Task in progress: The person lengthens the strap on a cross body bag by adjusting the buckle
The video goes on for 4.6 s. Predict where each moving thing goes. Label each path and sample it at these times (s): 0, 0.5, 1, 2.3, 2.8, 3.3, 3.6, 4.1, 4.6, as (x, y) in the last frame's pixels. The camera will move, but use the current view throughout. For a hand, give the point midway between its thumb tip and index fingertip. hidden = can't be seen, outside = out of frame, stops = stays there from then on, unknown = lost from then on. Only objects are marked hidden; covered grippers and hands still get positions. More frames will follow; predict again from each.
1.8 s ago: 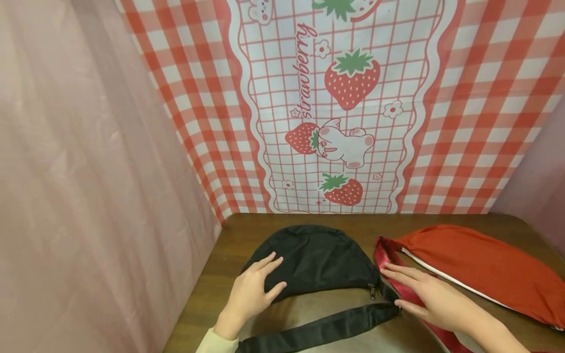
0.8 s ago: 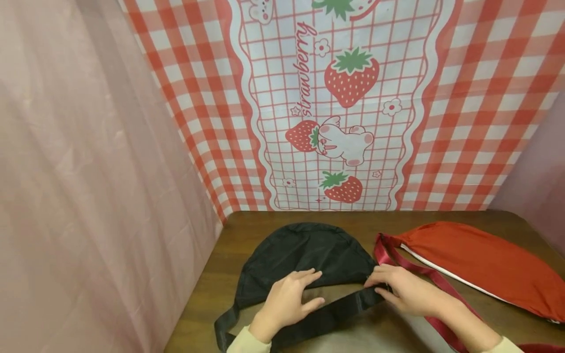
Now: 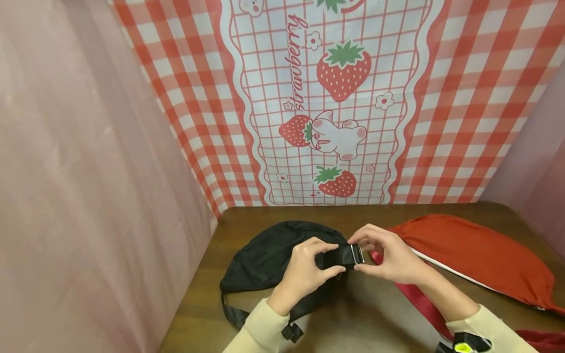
left hand: (347, 256) (350, 253) (350, 250) (349, 243) (348, 246) (349, 244) (347, 244) (346, 243) (342, 243)
right hand: (354, 254) (351, 254) (351, 251) (354, 243) (348, 245) (351, 239) (354, 231) (354, 227) (350, 221)

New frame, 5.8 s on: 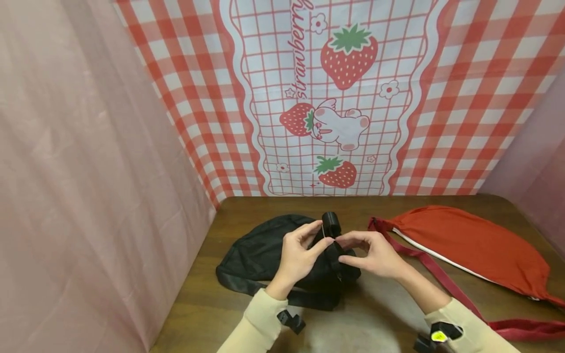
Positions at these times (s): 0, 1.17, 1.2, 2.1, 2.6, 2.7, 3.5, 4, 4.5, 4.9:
black crossbody bag: (279, 250) (277, 250) (277, 251) (278, 250) (281, 251) (281, 250) (280, 248) (282, 248) (283, 248) (305, 259)
left hand: (333, 229) (331, 226) (330, 226) (334, 230) (339, 234) (340, 234) (336, 226) (337, 224) (336, 223) (329, 215)
right hand: (342, 248) (345, 253) (346, 253) (334, 232) (338, 235) (339, 235) (337, 220) (339, 210) (342, 203) (330, 230)

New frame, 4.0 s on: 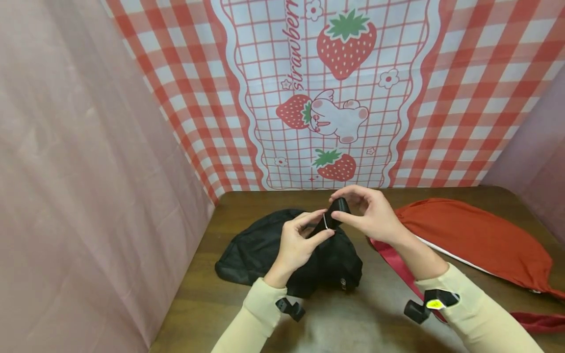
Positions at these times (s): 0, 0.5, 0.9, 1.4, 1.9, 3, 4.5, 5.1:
black crossbody bag: (279, 245) (280, 245) (303, 255) (304, 256) (304, 258) (304, 257) stops
left hand: (335, 220) (335, 219) (327, 211) (326, 212) (326, 212) (324, 211) (333, 226) (332, 224)
right hand: (337, 206) (340, 198) (328, 225) (329, 229) (331, 229) (332, 234) (336, 221) (334, 211)

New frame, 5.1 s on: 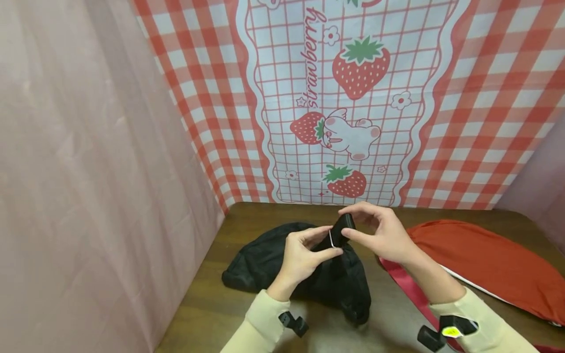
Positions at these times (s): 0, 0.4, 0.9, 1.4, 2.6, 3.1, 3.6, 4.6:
left hand: (342, 237) (341, 234) (334, 228) (330, 226) (332, 228) (336, 230) (335, 231) (334, 237)
right hand: (345, 224) (343, 220) (332, 243) (333, 251) (332, 252) (332, 246) (340, 236) (333, 232)

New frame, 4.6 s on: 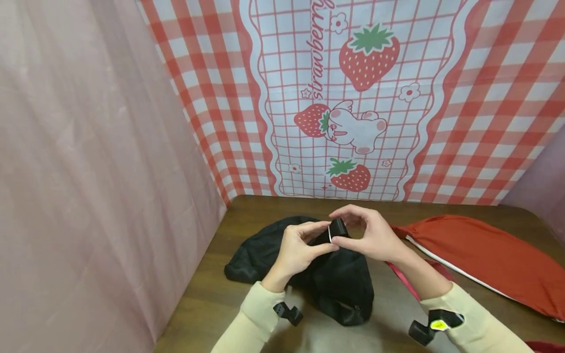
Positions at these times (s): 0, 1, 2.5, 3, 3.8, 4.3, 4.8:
left hand: (338, 233) (334, 226) (332, 223) (330, 222) (336, 226) (339, 228) (341, 232)
right hand: (337, 227) (340, 223) (330, 247) (334, 251) (334, 249) (341, 230) (342, 234)

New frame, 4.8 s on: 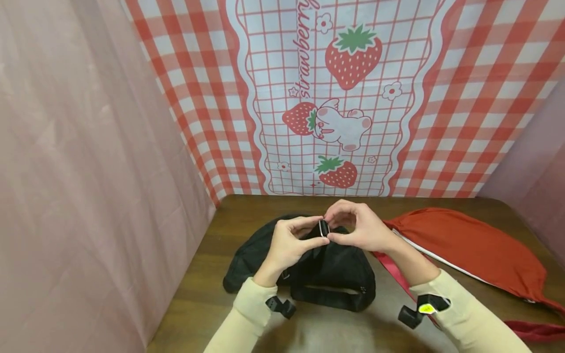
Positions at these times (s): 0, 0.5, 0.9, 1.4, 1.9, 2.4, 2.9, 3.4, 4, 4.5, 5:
left hand: (330, 227) (326, 228) (327, 226) (326, 226) (323, 221) (323, 219) (324, 219) (323, 218) (315, 218) (323, 225) (327, 228)
right hand: (331, 228) (333, 219) (330, 215) (327, 213) (325, 228) (321, 242) (322, 241) (320, 241) (327, 244) (323, 226) (325, 228)

